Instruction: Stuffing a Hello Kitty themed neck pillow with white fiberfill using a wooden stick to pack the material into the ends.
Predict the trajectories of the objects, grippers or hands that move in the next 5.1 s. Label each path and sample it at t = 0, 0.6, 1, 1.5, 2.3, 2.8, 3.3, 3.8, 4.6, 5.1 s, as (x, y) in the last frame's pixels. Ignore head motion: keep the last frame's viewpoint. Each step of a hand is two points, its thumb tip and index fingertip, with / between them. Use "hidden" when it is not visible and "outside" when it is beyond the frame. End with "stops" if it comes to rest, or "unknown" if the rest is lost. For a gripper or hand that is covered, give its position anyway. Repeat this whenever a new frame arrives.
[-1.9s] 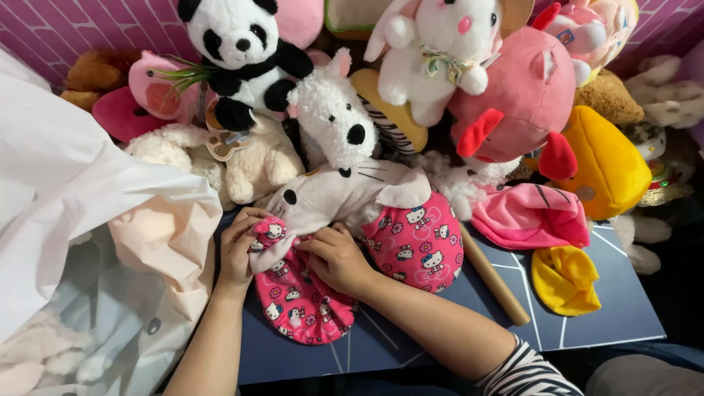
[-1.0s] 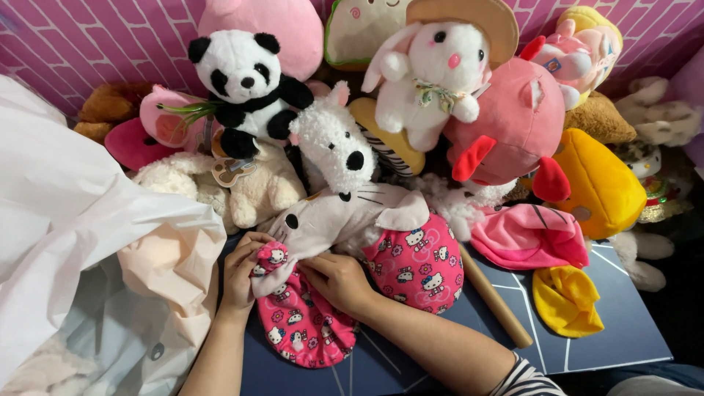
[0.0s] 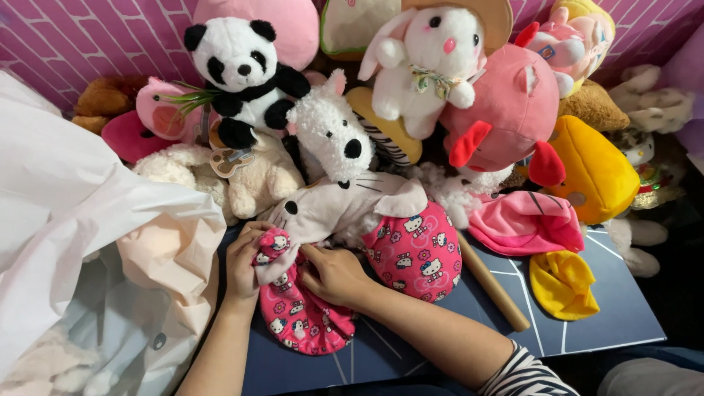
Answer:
wooden stick: (492, 282) (492, 282) (492, 282) (492, 282) (414, 285) (354, 265) (357, 268) (358, 258) (352, 257) (330, 261)
left hand: (276, 245)/(274, 245) (262, 234)/(276, 241) (280, 252)/(276, 236) (271, 247)/(276, 240) (270, 247)/(275, 239) (273, 245)/(277, 237) (274, 244)/(277, 239) (274, 249)/(278, 241) (269, 246)/(284, 243) (296, 260)/(313, 246)
right hand: (302, 271)/(301, 254) (307, 260)/(302, 248) (309, 288)/(305, 260) (481, 297)/(495, 271) (445, 310)/(428, 288) (379, 286)/(368, 266) (389, 286)/(379, 268) (386, 276)/(378, 264) (372, 272)/(361, 257) (340, 280)/(333, 284)

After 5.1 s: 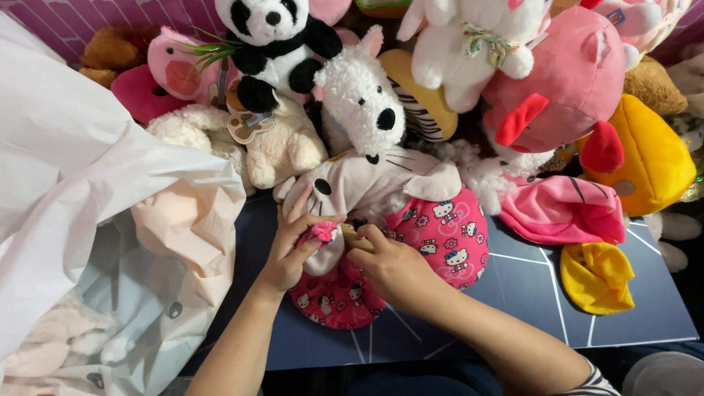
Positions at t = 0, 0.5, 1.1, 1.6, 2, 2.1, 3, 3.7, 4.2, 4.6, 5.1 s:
wooden stick: (356, 238) (373, 257) (352, 242) (379, 258) (363, 249) (363, 249) (539, 248) (527, 264) stops
clump of white fiberfill: hidden hidden hidden hidden hidden hidden hidden hidden hidden (533, 174) (507, 181)
left hand: (323, 235)/(340, 221) (304, 228)/(308, 220) (331, 236)/(348, 222) (306, 222)/(321, 220) (321, 228)/(336, 223) (323, 232)/(339, 228) (311, 227)/(320, 216) (310, 222)/(318, 217) (307, 222)/(314, 217) (306, 222)/(313, 217) (303, 219)/(309, 212)
right hand: (366, 258)/(359, 262) (395, 277)/(392, 251) (350, 258)/(344, 241) (406, 272)/(402, 243) (369, 260)/(360, 237) (360, 252)/(354, 231) (560, 270)/(557, 254) (521, 231)/(533, 201) (492, 193)/(490, 177) (530, 187)/(555, 156) (474, 193)/(494, 169)

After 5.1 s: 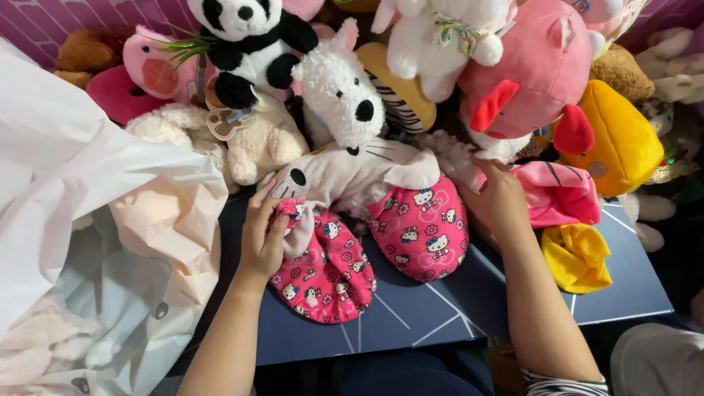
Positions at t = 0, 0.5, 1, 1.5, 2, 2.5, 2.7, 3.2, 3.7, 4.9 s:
clump of white fiberfill: (484, 167) (495, 165) (513, 170) (505, 178) (484, 195) (374, 251) (386, 239) (357, 239) (343, 237) (358, 243)
left hand: (284, 211)/(290, 205) (284, 213)/(291, 207) (282, 213)/(290, 209) (279, 211)/(284, 208) (279, 210)/(284, 209) (274, 207)/(280, 206) (276, 209)/(282, 206) (280, 210)/(285, 205) (294, 228)/(293, 217) (286, 230)/(286, 217)
right hand: (454, 181)/(472, 157) (501, 172)/(503, 159) (517, 167)/(519, 165) (506, 179)/(510, 172) (497, 196)/(489, 185) (377, 259)/(370, 250) (387, 244)/(381, 230) (365, 255)/(349, 222) (354, 253)/(334, 224) (369, 251)/(363, 254)

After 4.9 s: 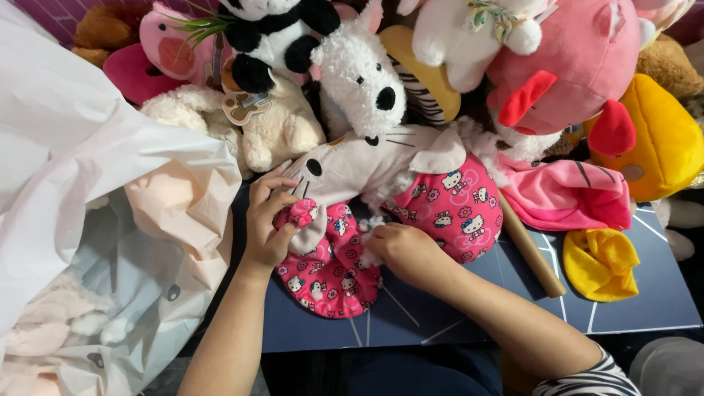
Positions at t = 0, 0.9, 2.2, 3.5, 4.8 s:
clump of white fiberfill: (371, 240) (328, 192) (329, 197) (328, 205) hidden
left hand: (299, 224)/(299, 210) (299, 224)/(298, 210) (293, 218)/(298, 213) (287, 210)/(294, 208) (287, 213)/(298, 202)
right hand: (382, 248)/(376, 251) (324, 226)/(323, 213) (332, 214)/(321, 207) (323, 222)/(327, 222) (528, 246)/(544, 233)

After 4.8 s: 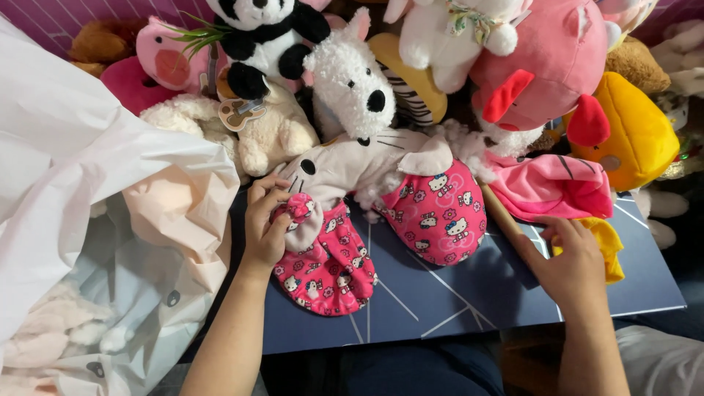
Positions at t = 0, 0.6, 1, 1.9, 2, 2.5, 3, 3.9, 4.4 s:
wooden stick: (515, 235) (560, 242) (424, 259) (394, 266) (389, 265) (381, 300) stops
right hand: (520, 238)/(534, 225) (581, 281)/(588, 255) (452, 291)/(444, 257) (424, 302)/(421, 258) (412, 291)/(410, 255) (351, 251)/(355, 222) (348, 246)/(353, 218) (342, 235)/(332, 212) (332, 233)/(335, 215)

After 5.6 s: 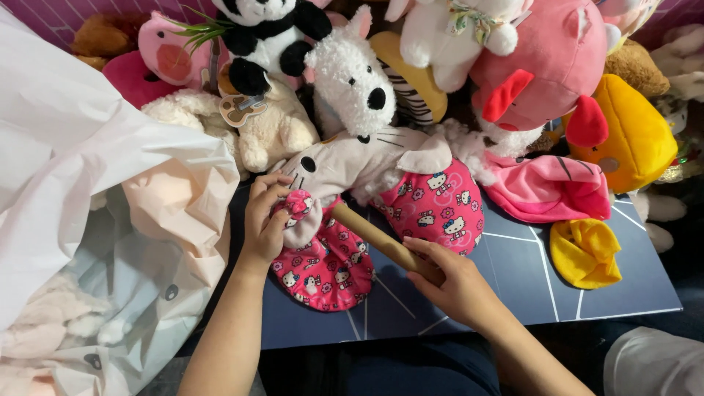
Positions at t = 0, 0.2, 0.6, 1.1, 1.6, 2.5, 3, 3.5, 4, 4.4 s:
wooden stick: (387, 244) (375, 228) (380, 218) (371, 229) (342, 229) (343, 215) (351, 228) (327, 216) (339, 218) (375, 201)
left hand: (285, 210)/(295, 200) (292, 210)/(293, 199) (294, 207)/(297, 196) (295, 212)/(298, 191) (316, 230)/(327, 217) (319, 236)/(329, 226) (317, 230)/(326, 216) (319, 235)/(328, 224) (316, 227)/(327, 213) (313, 224)/(323, 212)
right hand: (412, 276)/(406, 243) (399, 253)/(396, 231) (410, 242)/(421, 218) (403, 241)/(401, 227) (346, 238)/(343, 212) (350, 229)/(341, 216) (379, 257)/(367, 237) (348, 230)/(336, 221) (356, 236)/(349, 218) (392, 228)/(379, 218)

